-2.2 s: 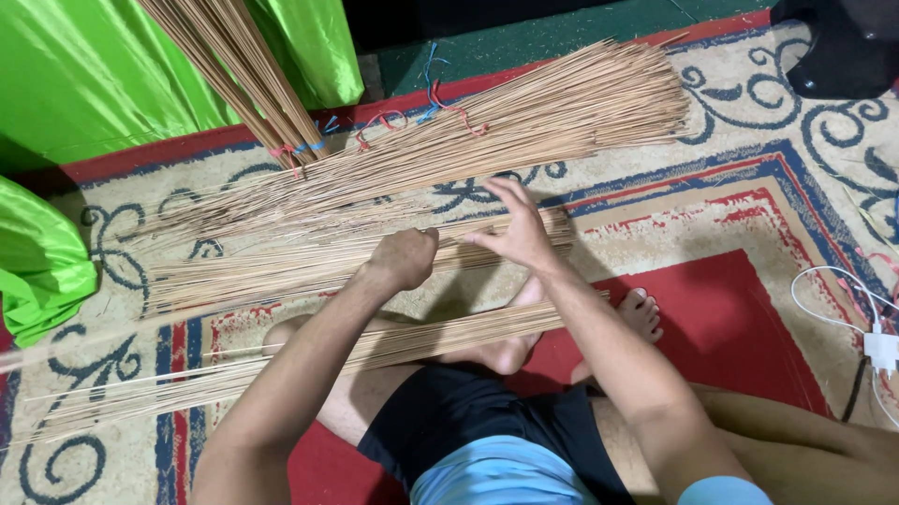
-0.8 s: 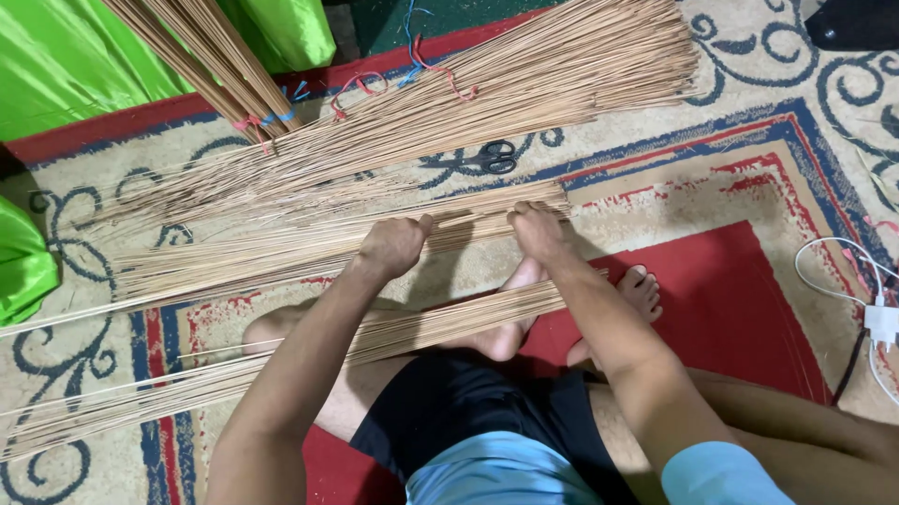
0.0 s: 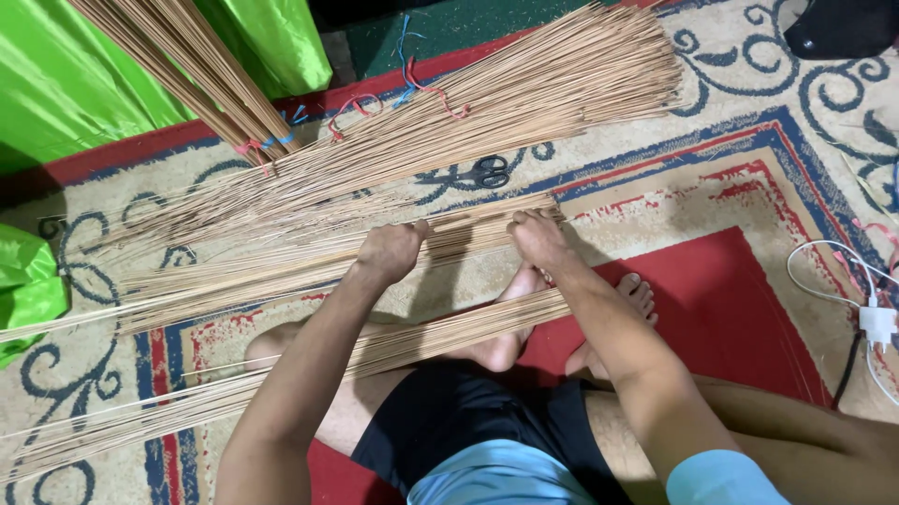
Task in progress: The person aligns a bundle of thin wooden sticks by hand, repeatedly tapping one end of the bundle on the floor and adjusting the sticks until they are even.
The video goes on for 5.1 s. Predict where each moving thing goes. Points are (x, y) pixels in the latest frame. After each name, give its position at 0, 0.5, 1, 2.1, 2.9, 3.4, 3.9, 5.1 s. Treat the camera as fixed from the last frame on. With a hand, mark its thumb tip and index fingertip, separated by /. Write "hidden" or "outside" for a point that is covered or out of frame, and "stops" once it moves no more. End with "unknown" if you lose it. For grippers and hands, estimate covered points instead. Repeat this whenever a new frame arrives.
small bundle of thin wooden sticks: (246, 272) (227, 285) (219, 279) (267, 359) (313, 373) (320, 374) (250, 354) (233, 272)
left hand: (410, 244)/(414, 246) (398, 211)/(403, 211) (403, 216)/(410, 211) (408, 247)/(408, 257) (430, 238)/(432, 256) (430, 236)/(439, 258) (427, 252)/(421, 254) (444, 264)/(438, 260)
right hand: (512, 242)/(511, 239) (518, 216)/(518, 220) (494, 233)/(484, 239) (475, 200)/(479, 187) (463, 202)/(472, 189) (463, 201)/(472, 185) (516, 159)/(489, 168) (457, 283)/(469, 267)

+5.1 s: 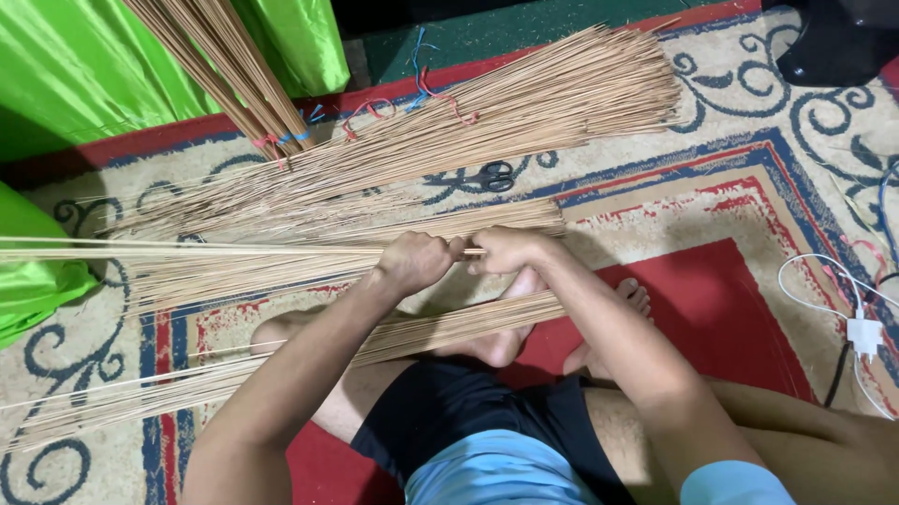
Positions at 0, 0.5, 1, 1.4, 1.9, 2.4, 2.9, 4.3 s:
small bundle of thin wooden sticks: (253, 252) (251, 265) (253, 259) (249, 286) (261, 290) (265, 302) (267, 299) (255, 280)
left hand: (454, 256)/(448, 253) (436, 253)/(439, 252) (439, 251)/(441, 251) (440, 258)/(440, 260) (432, 267)/(431, 269) (416, 267)/(410, 271) (417, 265)/(415, 270) (433, 201)/(415, 207)
right hand: (464, 276)/(476, 263) (474, 249)/(474, 248) (472, 255)/(480, 255) (474, 252)/(479, 246) (521, 179)/(473, 202) (515, 258)/(513, 243) (515, 245)/(514, 247) (503, 219)/(500, 226)

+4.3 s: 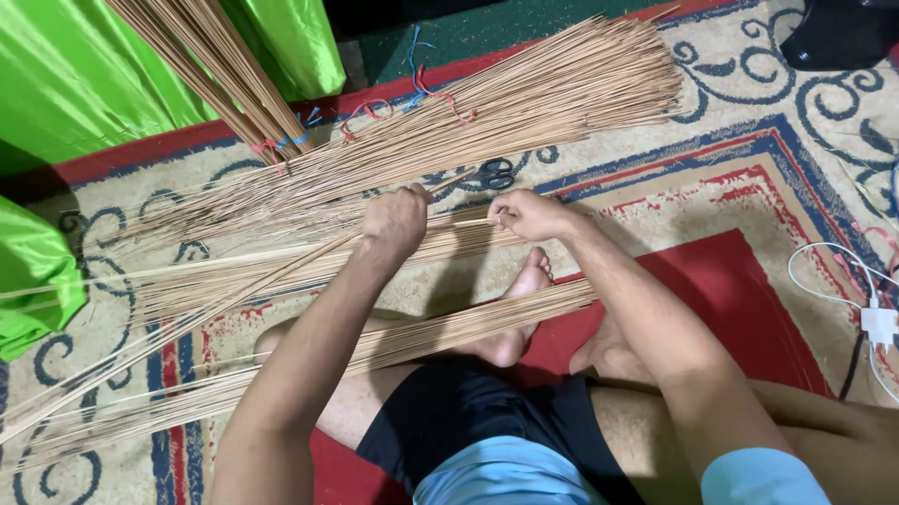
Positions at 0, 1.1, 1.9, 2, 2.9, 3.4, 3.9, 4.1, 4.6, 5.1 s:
small bundle of thin wooden sticks: (253, 288) (283, 338) (298, 348) (298, 348) (348, 358) (316, 354) (260, 312) (254, 296) (258, 285) (253, 293)
left hand: (430, 202)/(412, 209) (420, 237)/(414, 245) (416, 248)/(414, 262) (412, 248)/(410, 264) (437, 236)/(436, 263) (437, 236)/(430, 260) (460, 252)/(441, 261) (451, 248)/(430, 256) (465, 252)/(441, 260) (449, 258)/(434, 262)
right hand: (502, 218)/(498, 225) (496, 190)/(499, 177) (489, 188)/(499, 172) (491, 188)/(498, 173) (467, 207)/(474, 199) (469, 203)/(475, 194) (537, 155)/(473, 171) (568, 145)/(503, 157) (517, 161)/(455, 197) (484, 255)/(472, 245)

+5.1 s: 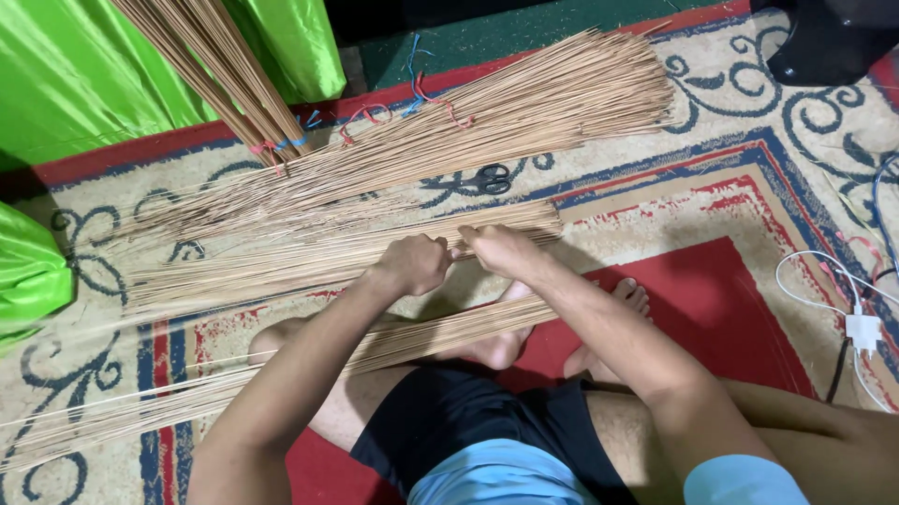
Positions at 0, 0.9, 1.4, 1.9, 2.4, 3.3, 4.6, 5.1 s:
small bundle of thin wooden sticks: (253, 295) (251, 269) (252, 296) (254, 301) (267, 300) (260, 305) (241, 314) (246, 340)
left hand: (448, 264)/(433, 268) (440, 261)/(441, 264) (443, 255)/(437, 258) (447, 267)/(444, 268) (421, 264)/(416, 268) (435, 258)/(420, 263) (421, 244)/(406, 246) (428, 243)/(421, 249)
right hand: (482, 261)/(471, 251) (476, 261)/(487, 262) (466, 261)/(475, 245) (533, 170)/(482, 197) (525, 204)/(524, 206) (518, 245)/(518, 246) (518, 239)/(516, 242) (476, 249)/(474, 254)

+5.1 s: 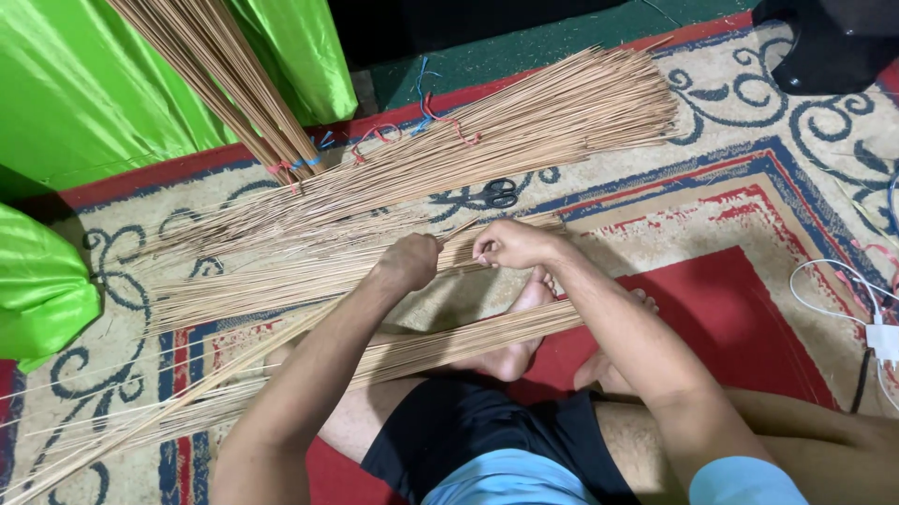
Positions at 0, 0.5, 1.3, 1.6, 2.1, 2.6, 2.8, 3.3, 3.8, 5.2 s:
small bundle of thin wooden sticks: (260, 351) (274, 368) (351, 364) (369, 356) (376, 356) (379, 358) (379, 357) (346, 355) (268, 322) (267, 298)
left hand: (435, 255)/(428, 261) (434, 280)/(432, 286) (438, 258)/(435, 276) (442, 255)/(442, 278) (448, 255)/(451, 281) (449, 256)/(453, 282) (450, 257)/(454, 283) (451, 259)/(439, 280) (458, 269)/(437, 277) (460, 268)/(442, 265)
right hand: (481, 259)/(479, 264) (475, 270)/(468, 271) (471, 225)/(478, 204) (468, 229)/(473, 208) (469, 225)/(475, 209) (464, 229)/(471, 208) (464, 229)/(470, 209) (476, 213)/(477, 204) (560, 161)/(509, 175) (483, 264)/(489, 267)

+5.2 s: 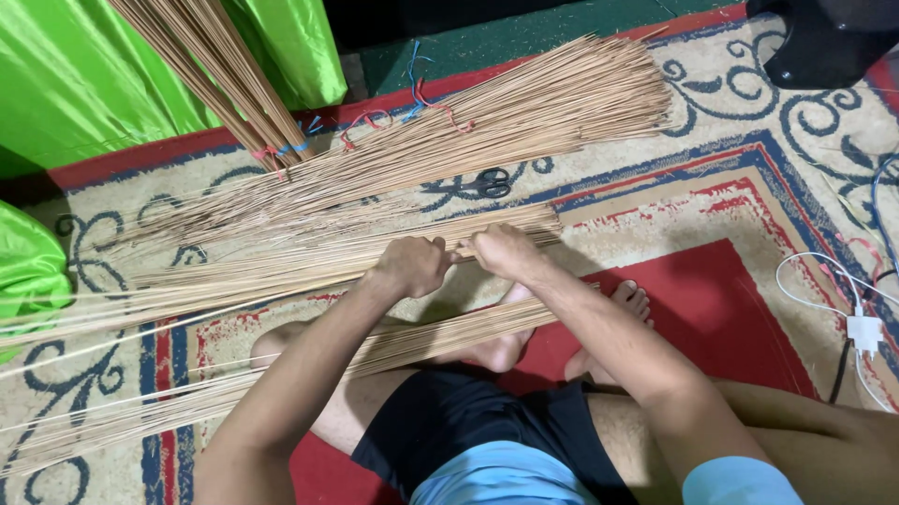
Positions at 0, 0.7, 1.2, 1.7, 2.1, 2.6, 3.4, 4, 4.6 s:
small bundle of thin wooden sticks: (253, 290) (252, 308) (248, 285) (248, 285) (246, 283) (245, 296) (250, 273) (247, 295) (245, 255)
left hand: (452, 261)/(434, 258) (458, 256)/(440, 260) (446, 265)/(435, 259) (443, 257)/(430, 259) (426, 255)/(418, 259) (434, 266)/(420, 266) (437, 271)/(426, 271) (444, 263)/(429, 262) (431, 261)/(432, 261)
right hand: (476, 257)/(481, 260) (483, 242)/(486, 242) (469, 261)/(477, 261) (469, 258)/(476, 256) (490, 199)/(476, 198) (541, 163)/(489, 181) (471, 286)/(453, 244) (474, 248)/(462, 242) (460, 265)/(471, 264)

